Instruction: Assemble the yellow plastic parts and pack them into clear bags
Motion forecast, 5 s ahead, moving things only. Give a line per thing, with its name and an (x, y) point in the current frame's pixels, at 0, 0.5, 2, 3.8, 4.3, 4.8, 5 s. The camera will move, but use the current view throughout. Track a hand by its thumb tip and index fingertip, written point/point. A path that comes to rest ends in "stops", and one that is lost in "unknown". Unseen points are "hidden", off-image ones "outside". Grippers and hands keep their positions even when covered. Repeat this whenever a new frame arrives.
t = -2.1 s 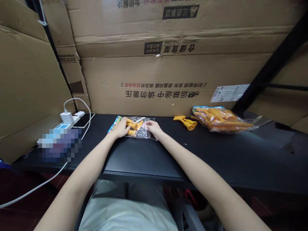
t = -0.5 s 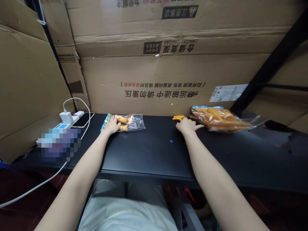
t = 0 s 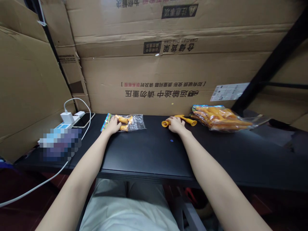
yellow plastic cone-shaped part: (169, 122) (148, 125) hidden hidden hidden hidden hidden
yellow plastic cone-shaped part: (188, 120) (188, 120) (188, 120) (146, 124) (141, 124) hidden hidden
right hand: (170, 125)/(165, 122) (152, 126)/(147, 123) (145, 127)/(143, 128) (149, 125)/(144, 123) (142, 127)/(140, 124) (140, 129)/(138, 126) (140, 129)/(138, 127)

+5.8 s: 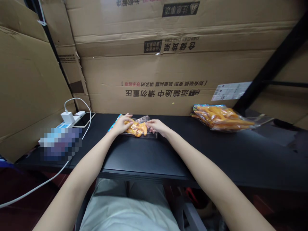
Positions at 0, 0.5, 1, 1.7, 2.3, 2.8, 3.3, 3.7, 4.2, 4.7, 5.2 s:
clear bag of yellow parts with colorful header: (135, 127) (133, 127) (132, 126) (137, 127) (136, 131) (134, 133) (131, 136) (133, 135) (133, 136) (137, 136) (138, 137)
left hand: (132, 123)/(133, 124) (123, 116)/(124, 114) (122, 119)/(122, 115) (123, 117)/(125, 118) (126, 121)/(126, 119) (126, 120)/(126, 118) unknown
right hand: (144, 125)/(145, 125) (140, 127)/(141, 125) (143, 117)/(142, 125) (155, 118)/(157, 120) (150, 123)/(149, 122) (147, 121)/(148, 121) (143, 121)/(145, 122) (144, 122)/(145, 122) (144, 125)/(144, 122) (151, 125)/(149, 125) (150, 124)/(149, 127)

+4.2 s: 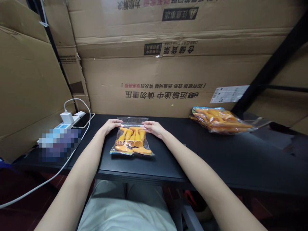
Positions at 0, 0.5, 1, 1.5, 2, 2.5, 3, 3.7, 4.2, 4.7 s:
clear bag of yellow parts with colorful header: (132, 137) (136, 137) (137, 138) (137, 142) (142, 148) (144, 151) (153, 126) (160, 119) (186, 117) (222, 114)
left hand: (122, 125)/(122, 122) (117, 123)/(121, 122) (133, 127)/(134, 125) (135, 128)/(137, 126) (141, 131)/(143, 129) (141, 131)/(143, 127) (124, 120)/(125, 117) unknown
right hand: (143, 126)/(143, 124) (150, 127)/(148, 126) (150, 125)/(148, 128) (143, 132)/(144, 129) (142, 132)/(152, 136) (141, 133)/(146, 134) (158, 119)/(157, 122) (168, 115)/(170, 114) unknown

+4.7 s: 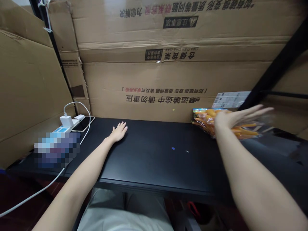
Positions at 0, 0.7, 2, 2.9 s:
right hand: (227, 108)/(259, 97) (162, 130)/(160, 127) (162, 130)/(160, 128) (164, 129)/(161, 128)

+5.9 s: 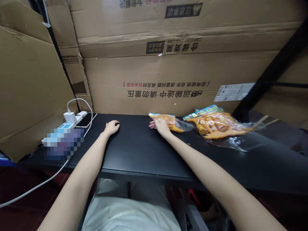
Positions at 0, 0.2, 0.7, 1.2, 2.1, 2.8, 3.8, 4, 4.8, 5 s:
clear plastic bag with colorful header: (170, 123) (147, 119) (145, 120) (142, 121) (141, 123) (139, 117) (145, 115) (148, 111) (156, 111) (154, 111)
bunch of yellow plastic parts: (169, 123) (144, 119) (145, 120) (142, 121) (139, 123) (138, 119) (144, 116) (148, 114) (154, 116) (152, 115)
left hand: (118, 125)/(120, 122) (117, 123)/(117, 117) (126, 128)/(130, 126) (126, 127)/(126, 116) (127, 127)/(131, 128) (128, 121)/(131, 120) (133, 113)/(134, 116) (138, 108)/(138, 110) (145, 110)/(146, 110) (144, 106)/(145, 106)
right hand: (153, 119)/(151, 124) (146, 123)/(143, 129) (156, 119)/(153, 123) (153, 123)/(151, 119) (149, 132)/(140, 119) (147, 124)/(141, 122) (152, 109)/(151, 110) (154, 103)/(155, 104) (159, 101)/(158, 103) (161, 102)/(158, 101)

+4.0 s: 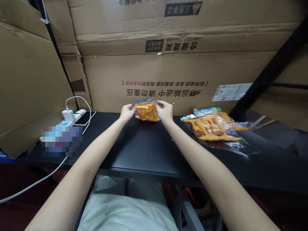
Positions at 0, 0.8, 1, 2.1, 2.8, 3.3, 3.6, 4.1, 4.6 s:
clear plastic bag with colorful header: (146, 110) (154, 109) (152, 109) (137, 94) (131, 120) (134, 120) (135, 119) (132, 123) (132, 124)
bunch of yellow plastic parts: (146, 112) (152, 115) (150, 113) (158, 118) stops
left hand: (136, 107)/(136, 109) (143, 109)/(144, 109) (142, 105)/(144, 105) (119, 97)/(123, 94) (122, 115)/(122, 116) (119, 114)/(119, 121) (119, 113)/(119, 120) (118, 111)/(117, 118) (116, 114)/(114, 110)
right hand: (152, 102)/(153, 103) (157, 100)/(157, 101) (159, 100)/(157, 100) (160, 92)/(151, 83) (145, 113)/(145, 113) (147, 113)/(149, 116) (150, 110)/(149, 115) (145, 112)/(144, 115) (144, 114)/(142, 115)

